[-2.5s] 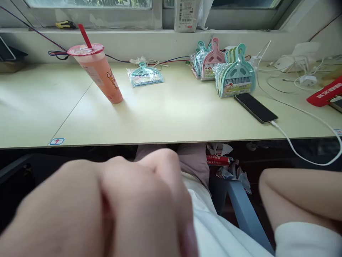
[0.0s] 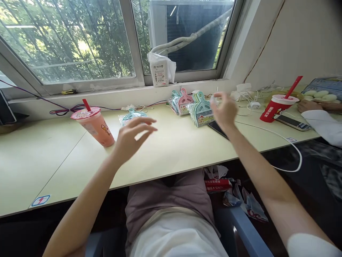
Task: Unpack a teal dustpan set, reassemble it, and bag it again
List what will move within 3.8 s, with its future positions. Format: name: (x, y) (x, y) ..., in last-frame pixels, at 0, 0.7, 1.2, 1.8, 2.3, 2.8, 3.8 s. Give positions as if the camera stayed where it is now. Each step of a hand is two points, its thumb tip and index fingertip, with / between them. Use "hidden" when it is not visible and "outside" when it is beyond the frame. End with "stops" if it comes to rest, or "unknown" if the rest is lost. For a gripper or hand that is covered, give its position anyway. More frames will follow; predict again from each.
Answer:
teal dustpan: (204, 111) (204, 111) (206, 110) (204, 110) (201, 91) (152, 117) (148, 119)
teal hand brush: (204, 109) (204, 109) (206, 109) (204, 109) (202, 90) (151, 116) (147, 118)
colorful paper label card: (206, 119) (206, 119) (211, 118) (210, 117) (206, 100) (157, 121) (153, 124)
clear plastic bag: (203, 111) (203, 111) (204, 111) (203, 110) (200, 94) (152, 118) (148, 120)
left hand: (152, 133)/(157, 133) (137, 125)/(141, 124) (138, 124)/(142, 124) (139, 126)/(143, 125) (142, 126)/(144, 124) (147, 120)/(148, 126) (141, 119)/(145, 122)

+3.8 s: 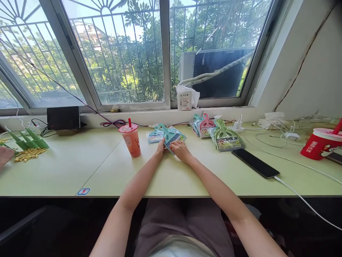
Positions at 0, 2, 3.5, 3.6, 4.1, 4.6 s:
teal dustpan: (173, 136) (173, 135) (185, 135) (185, 134) (179, 137) (172, 135)
teal hand brush: (172, 136) (172, 135) (185, 134) (184, 134) (179, 137) (172, 136)
colorful paper label card: (176, 141) (176, 140) (190, 138) (189, 137) (184, 142) (192, 142)
clear plastic bag: (173, 137) (170, 133) (157, 135) (154, 135) (151, 135) (151, 135)
left hand: (166, 136)/(169, 139) (159, 136)/(165, 135) (157, 135)/(161, 137) (158, 135)/(165, 138) (168, 133)/(173, 134) (162, 133)/(163, 132)
right hand: (172, 149)/(170, 149) (181, 137)/(182, 141) (191, 136)/(194, 134) (190, 136)/(193, 135) (185, 140)/(186, 138) (196, 140)/(199, 140)

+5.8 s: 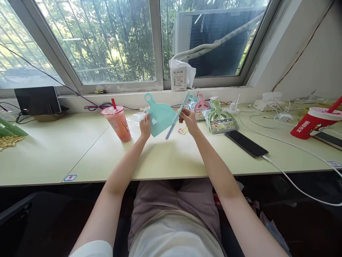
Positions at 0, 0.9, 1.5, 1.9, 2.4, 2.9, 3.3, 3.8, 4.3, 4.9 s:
teal dustpan: (161, 117) (162, 138) (160, 135) (167, 139) (171, 135) (172, 137) (173, 137) (170, 138) (172, 133) (162, 122)
teal hand brush: (178, 115) (188, 136) (186, 135) (166, 139) (171, 133) (172, 135) (172, 136) (170, 136) (171, 132) (161, 121)
colorful paper label card: (183, 131) (183, 131) (183, 131) (183, 131) (183, 131) (183, 131) (183, 131) (183, 131) (183, 131) (187, 124)
left hand: (148, 112)/(151, 121) (155, 127)/(153, 128) (150, 126)/(150, 127) (156, 125)/(158, 126) (166, 124)/(166, 124) (169, 125)/(166, 127) (169, 126)/(167, 127) (168, 126)/(164, 127) (167, 127)/(166, 131) (159, 122)/(156, 123)
right hand: (177, 109)/(177, 114) (196, 129)/(195, 128) (187, 125)/(187, 123) (170, 130)/(169, 128) (172, 124)/(171, 121) (171, 126)/(171, 128) (171, 127)/(172, 128) (168, 127)/(170, 127) (175, 119)/(174, 124) (183, 129)/(182, 126)

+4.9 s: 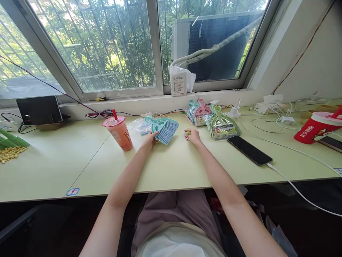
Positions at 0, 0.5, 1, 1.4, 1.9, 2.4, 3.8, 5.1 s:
teal dustpan: (164, 129) (165, 130) (167, 128) (168, 129) (170, 130) (170, 128) (177, 127) (183, 131)
teal hand brush: (162, 128) (164, 129) (166, 127) (166, 128) (168, 129) (168, 127) (176, 127) (182, 130)
colorful paper label card: (189, 132) (190, 130) (177, 128) (172, 129) (173, 135) (174, 131) (183, 131) (189, 131)
clear plastic bag: (141, 126) (141, 126) (141, 126) (141, 126) (141, 126) (141, 126) (141, 126) (152, 140)
left hand: (160, 130)/(157, 130) (166, 132)/(160, 129) (169, 134)/(160, 128) (172, 136)/(164, 128) (172, 138)/(166, 129) (168, 132)/(164, 128) (151, 133)/(155, 123) (159, 141)/(155, 138)
right hand: (185, 135)/(184, 132) (192, 126)/(199, 124) (177, 129)/(185, 123) (172, 130)/(180, 122) (179, 122)/(185, 123) (180, 129)/(182, 122) (184, 130)/(187, 129) (190, 131)/(191, 129)

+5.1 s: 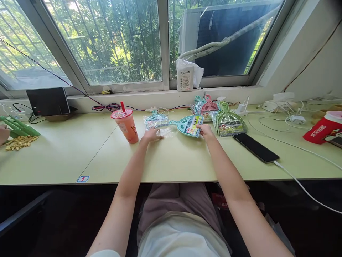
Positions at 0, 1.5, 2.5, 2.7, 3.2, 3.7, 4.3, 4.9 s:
teal dustpan: (189, 126) (186, 127) (178, 125) (174, 128) (176, 121) (184, 118) (181, 117) (183, 120)
teal hand brush: (187, 126) (184, 127) (176, 124) (173, 127) (175, 119) (183, 116) (180, 117) (182, 118)
colorful paper label card: (196, 126) (191, 126) (183, 126) (179, 128) (182, 124) (189, 122) (186, 123) (187, 128)
clear plastic bag: (159, 133) (154, 135) (162, 127) (161, 125) (167, 113) (181, 110) (176, 113) (179, 115)
left hand: (164, 136)/(160, 132) (162, 133)/(162, 133) (171, 127)/(171, 130) (173, 128)/(172, 132) (156, 117)/(159, 118) (172, 122)/(176, 123) (177, 124)/(177, 120) (182, 132)/(175, 126)
right hand: (195, 127)/(197, 125) (193, 126)/(194, 125) (183, 126)/(185, 125) (178, 128)/(179, 126) (182, 122)/(184, 122) (188, 122)/(188, 122) (186, 121)/(186, 121) (194, 120)/(194, 119)

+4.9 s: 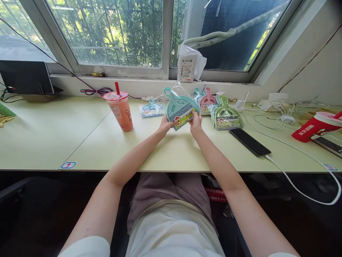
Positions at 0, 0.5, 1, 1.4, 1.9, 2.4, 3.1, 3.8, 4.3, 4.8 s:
teal dustpan: (181, 110) (184, 113) (176, 112) (176, 113) (172, 116) (168, 123) (166, 124) (173, 117) stops
teal hand brush: (181, 109) (183, 111) (175, 110) (174, 111) (171, 113) (167, 122) (164, 123) (171, 115) stops
colorful paper label card: (184, 119) (187, 121) (182, 116) (181, 115) (177, 117) (175, 123) (173, 125) (179, 121) stops
clear plastic bag: (179, 102) (181, 104) (171, 105) (165, 109) (159, 113) (156, 123) (157, 123) (159, 114) (157, 118) (160, 118)
left hand: (179, 122)/(173, 116) (183, 125)/(176, 117) (180, 121)/(165, 110) (174, 119)/(175, 111) (171, 117)/(173, 109) (169, 122)/(172, 123) (168, 121)/(173, 121) (170, 120)/(168, 116) (169, 121)/(169, 121) (172, 121)/(175, 119)
right hand: (192, 111)/(193, 110) (192, 108)/(197, 107) (180, 115)/(186, 112) (177, 116)/(183, 113) (173, 119)/(179, 115) (174, 124)/(177, 112) (172, 120)/(170, 119) (178, 118)/(180, 112) (177, 121)/(177, 113) (175, 121)/(178, 109)

